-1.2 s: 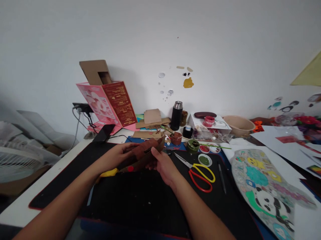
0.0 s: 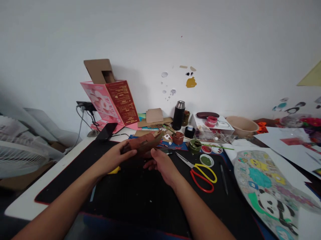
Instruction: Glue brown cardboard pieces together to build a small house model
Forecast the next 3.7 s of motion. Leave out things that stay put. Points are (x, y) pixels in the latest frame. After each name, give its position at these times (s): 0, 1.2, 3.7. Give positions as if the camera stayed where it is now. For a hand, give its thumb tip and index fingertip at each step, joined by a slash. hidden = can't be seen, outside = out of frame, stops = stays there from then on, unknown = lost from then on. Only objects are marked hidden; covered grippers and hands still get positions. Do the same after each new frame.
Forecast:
brown cardboard house model: (143, 144) (135, 134) (132, 134)
left hand: (139, 150)/(140, 142) (134, 142)/(129, 129) (162, 162)/(160, 171)
right hand: (151, 147)/(145, 151) (142, 157)/(142, 158) unknown

